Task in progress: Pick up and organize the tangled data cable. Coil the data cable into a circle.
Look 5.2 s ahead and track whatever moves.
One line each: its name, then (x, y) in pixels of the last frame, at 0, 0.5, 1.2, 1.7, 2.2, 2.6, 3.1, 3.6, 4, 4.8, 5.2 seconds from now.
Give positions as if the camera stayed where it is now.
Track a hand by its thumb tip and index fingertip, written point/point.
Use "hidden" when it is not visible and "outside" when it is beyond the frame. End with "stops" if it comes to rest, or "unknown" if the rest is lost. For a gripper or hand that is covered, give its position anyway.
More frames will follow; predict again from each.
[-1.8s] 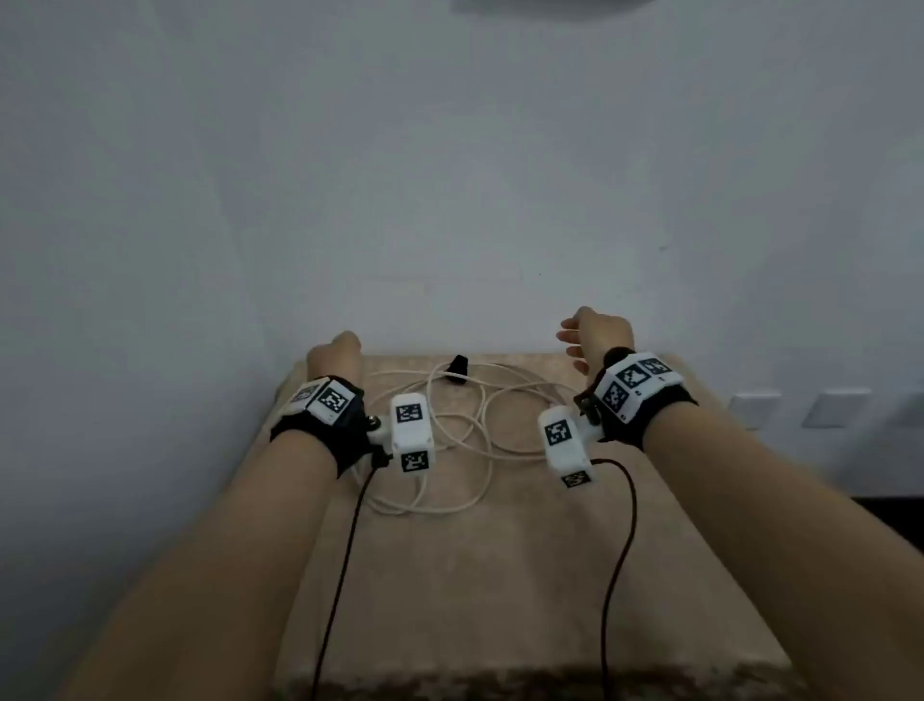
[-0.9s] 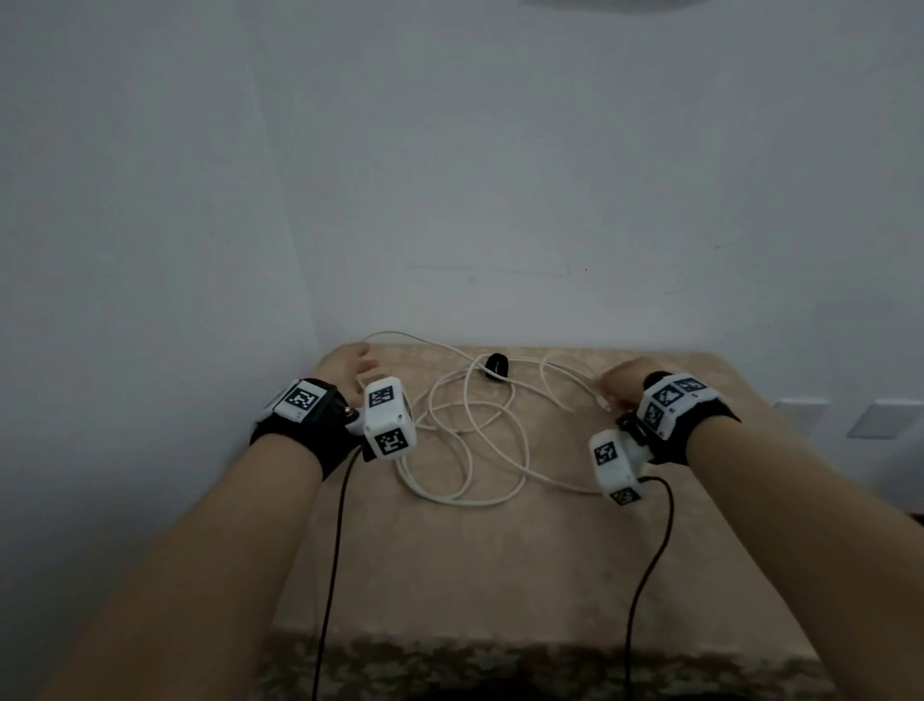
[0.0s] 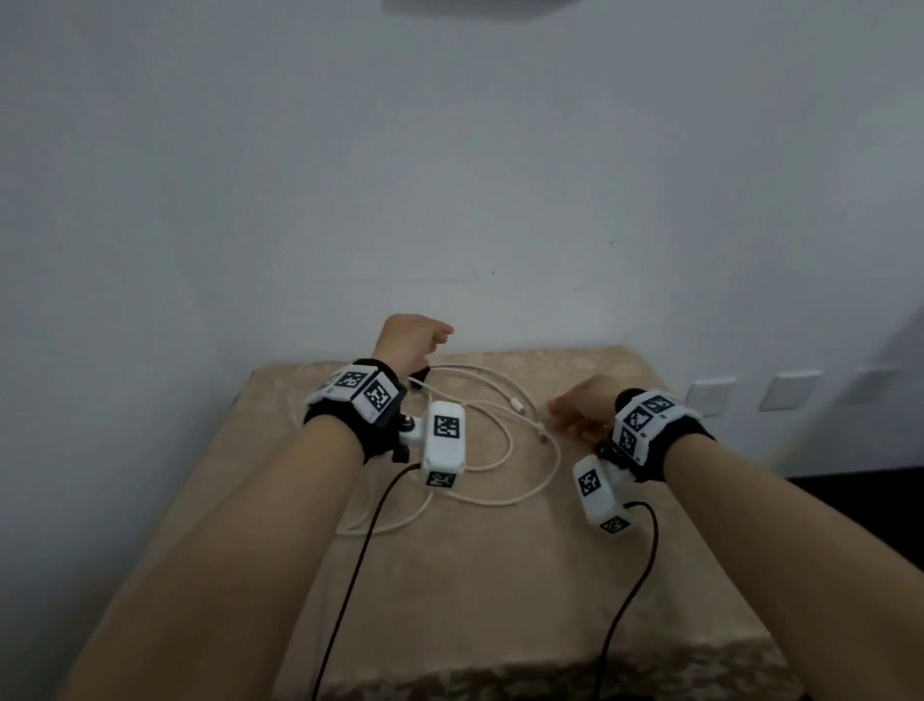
white data cable: (474, 419) (469, 407) (393, 446) (369, 474) (356, 414) (391, 418) (422, 385) (423, 415) stops
left hand: (444, 331)/(454, 334) (454, 336)/(469, 334) (406, 209)/(419, 232) (364, 165)/(391, 188) (254, 243)/(278, 259) (387, 302)/(399, 314) (392, 323)/(401, 333) (405, 362)/(416, 356) (407, 368)/(413, 360) (411, 373)/(415, 370) (397, 354)/(410, 359)
right hand: (553, 411)/(560, 424) (531, 354)/(532, 363) (417, 232)/(418, 242) (333, 322)/(323, 319) (467, 307)/(457, 298) (426, 315)/(418, 346) (452, 325)/(446, 349) (456, 352)/(440, 361) (447, 354)/(434, 369) (455, 352)/(460, 354) (441, 367)/(452, 365)

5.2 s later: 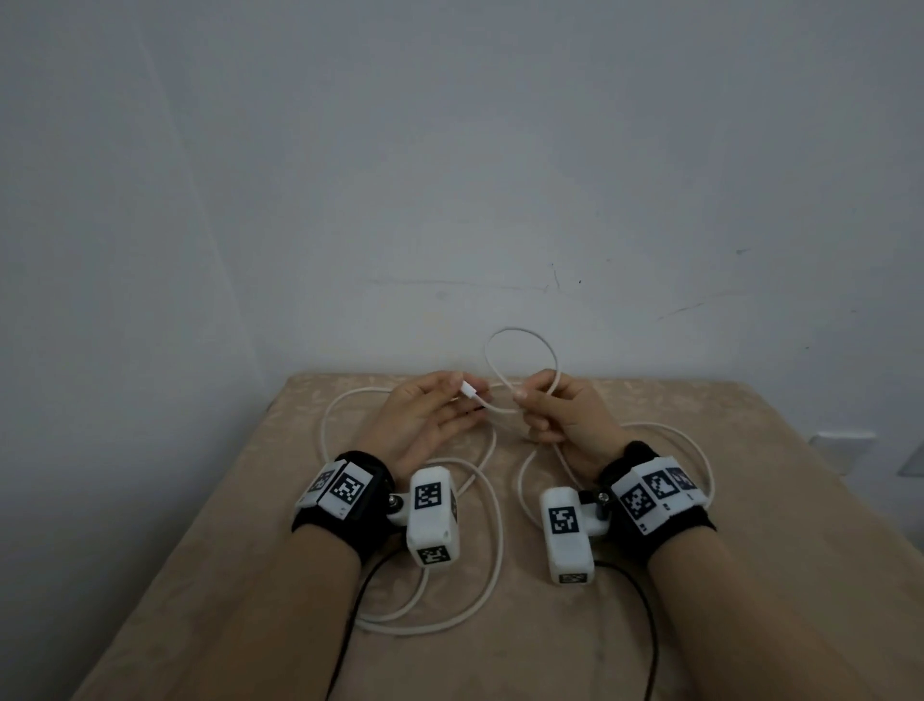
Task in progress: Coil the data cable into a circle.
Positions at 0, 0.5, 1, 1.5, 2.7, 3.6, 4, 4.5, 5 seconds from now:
left hand: (458, 376)/(475, 384) (447, 367)/(461, 377) (462, 375)/(477, 370) (456, 376)/(474, 384) (456, 381)/(430, 353) (434, 368)/(429, 358) (437, 362)/(442, 351) (439, 362)/(453, 364) (432, 355)/(440, 363)
right hand: (513, 397)/(527, 397) (505, 408)/(507, 403) (509, 413)/(504, 403) (508, 410)/(523, 367) (486, 422)/(483, 414) (523, 380)/(518, 376) (519, 380)/(515, 378) (515, 388)/(510, 384) (513, 378)/(507, 385)

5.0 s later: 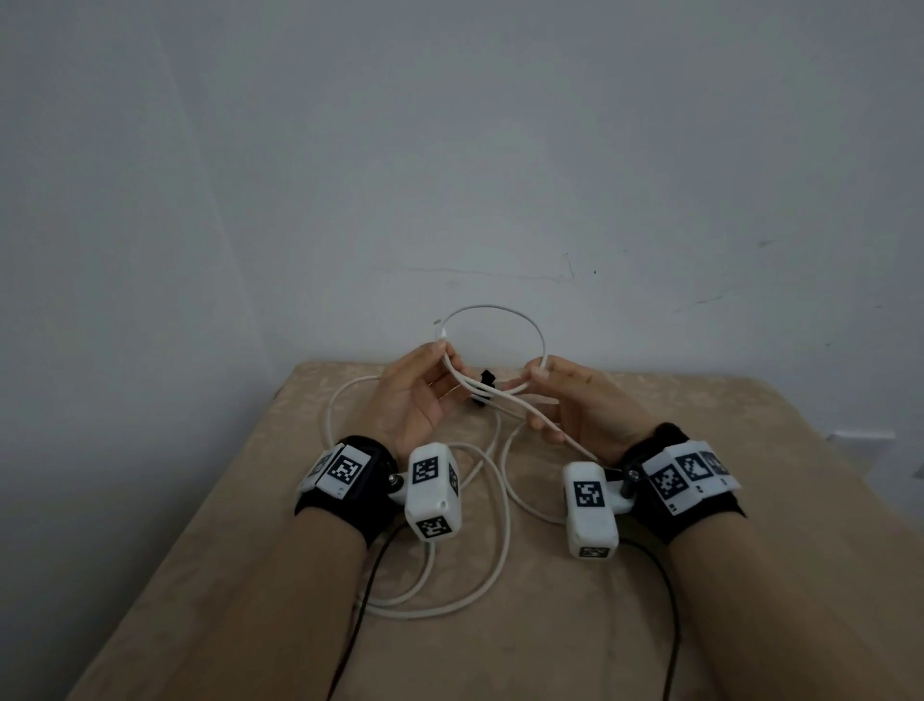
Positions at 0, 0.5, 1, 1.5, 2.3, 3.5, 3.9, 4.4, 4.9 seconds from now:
left hand: (443, 345)/(451, 353) (464, 328)/(478, 341) (524, 358)/(535, 383) (504, 323)/(522, 356) (482, 302)/(501, 332) (471, 287)/(473, 325) (469, 287)/(470, 323) (471, 286)/(476, 319) (462, 282)/(490, 312)
right hand: (527, 370)/(520, 376) (514, 364)/(510, 367) (534, 292)/(512, 331) (536, 307)/(559, 351) (564, 304)/(557, 330) (587, 294)/(573, 314) (534, 329)/(541, 331) (541, 337)/(545, 329) (557, 317)/(548, 301)

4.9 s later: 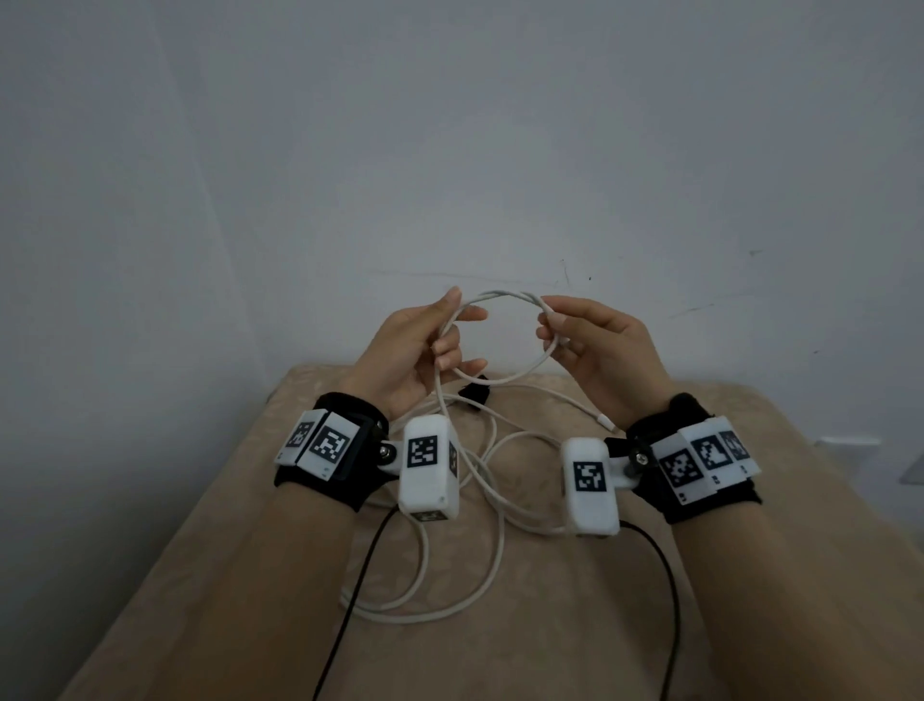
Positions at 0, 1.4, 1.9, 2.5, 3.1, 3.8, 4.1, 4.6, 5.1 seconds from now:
white data cable: (487, 445) (462, 430) (468, 433) (485, 443) (486, 442) (483, 421) (477, 419) (478, 421) (481, 427)
left hand: (460, 287)/(487, 317) (340, 263)/(360, 276) (353, 261)/(371, 274) (456, 302)/(465, 327) (471, 300)/(488, 333) (432, 269)/(432, 304) (405, 267)/(404, 301) (395, 268)/(389, 301) (439, 288)/(426, 322)
right hand: (553, 322)/(544, 307) (538, 398)/(518, 415) (511, 412)/(512, 426) (531, 352)/(522, 355) (518, 360)/(516, 369) (508, 363)/(511, 365) (556, 359)/(558, 366) (591, 333)/(594, 334) (581, 320)/(581, 337)

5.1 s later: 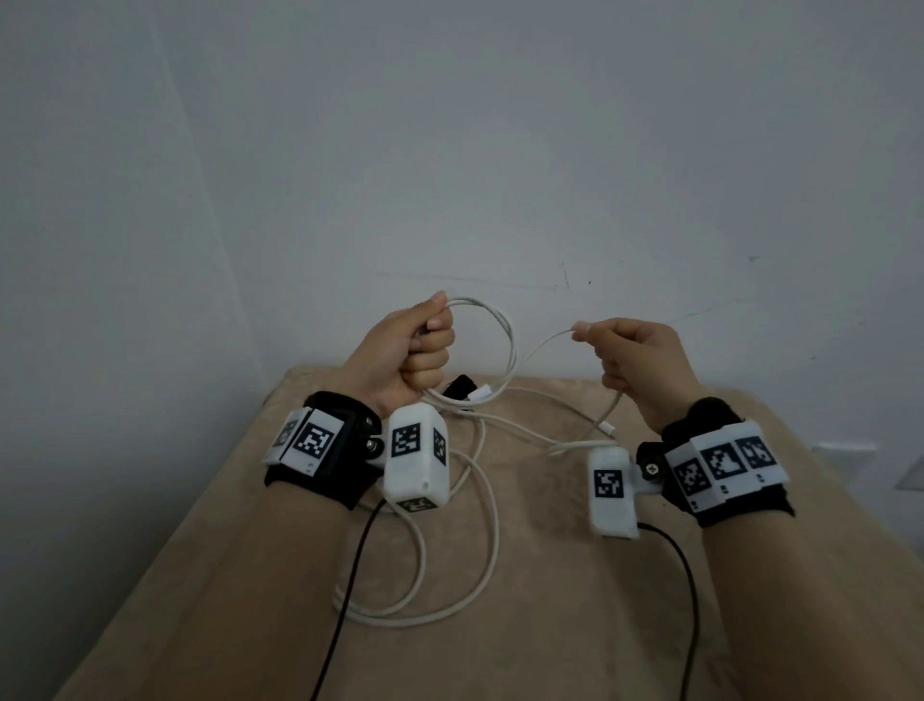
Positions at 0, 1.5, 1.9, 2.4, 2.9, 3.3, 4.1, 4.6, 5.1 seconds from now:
left hand: (439, 291)/(427, 325) (428, 286)/(446, 307) (392, 280)/(411, 302) (395, 274)/(416, 298) (403, 271)/(424, 300) (410, 280)/(426, 311) (480, 306)/(482, 340) (495, 315)/(494, 350) (466, 291)/(506, 324)
right hand: (581, 325)/(581, 342) (528, 332)/(526, 369) (533, 352)/(532, 372) (550, 334)/(562, 368) (555, 346)/(555, 369) (557, 350)/(567, 373) (547, 341)/(553, 338) (525, 349)/(534, 366) (546, 323)/(541, 341)

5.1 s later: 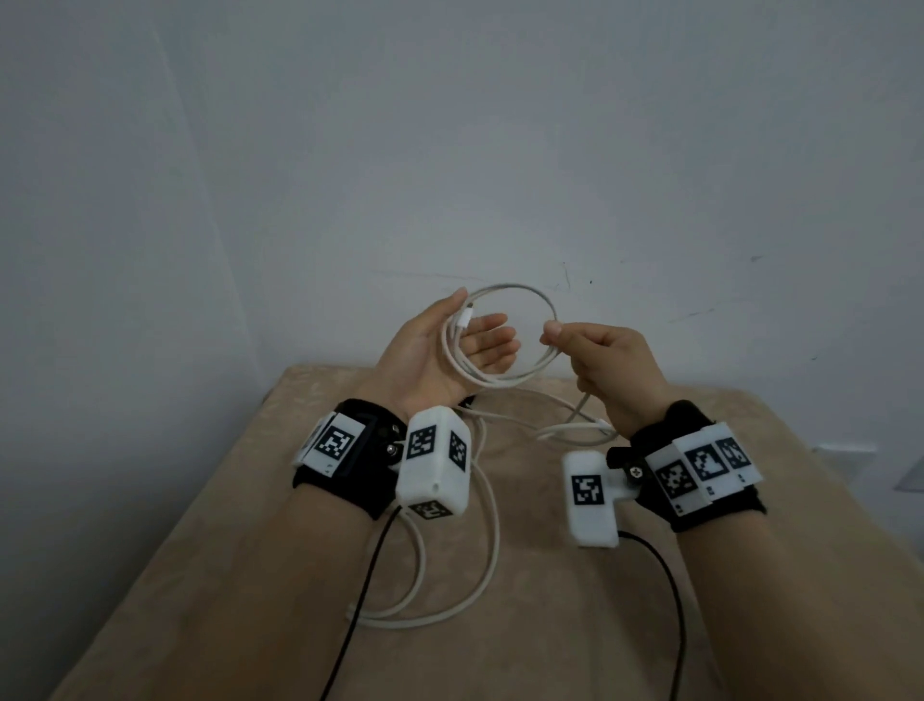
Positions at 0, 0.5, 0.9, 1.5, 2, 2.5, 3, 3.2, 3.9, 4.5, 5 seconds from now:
white data cable: (488, 416) (487, 415) (481, 421) (488, 433) (490, 436) (486, 424) (488, 436) (485, 437) (488, 413) (493, 427) (497, 425)
left hand: (467, 290)/(507, 323) (440, 278)/(436, 323) (412, 281)/(403, 321) (474, 318)/(448, 353) (490, 327)/(464, 360) (452, 305)/(447, 344) (482, 316)/(479, 358) (487, 327)/(482, 369) (448, 299)/(479, 317) (485, 313)/(479, 344) (485, 308)/(500, 341)
right hand: (548, 322)/(542, 340) (518, 339)/(521, 362) (554, 358)/(558, 373) (546, 358)/(571, 372) (541, 347)/(569, 367) (559, 345)/(588, 367) (516, 359)/(519, 369) (512, 377)/(524, 386) (519, 362)/(529, 371) (524, 331)/(514, 347) (530, 333)/(516, 341)

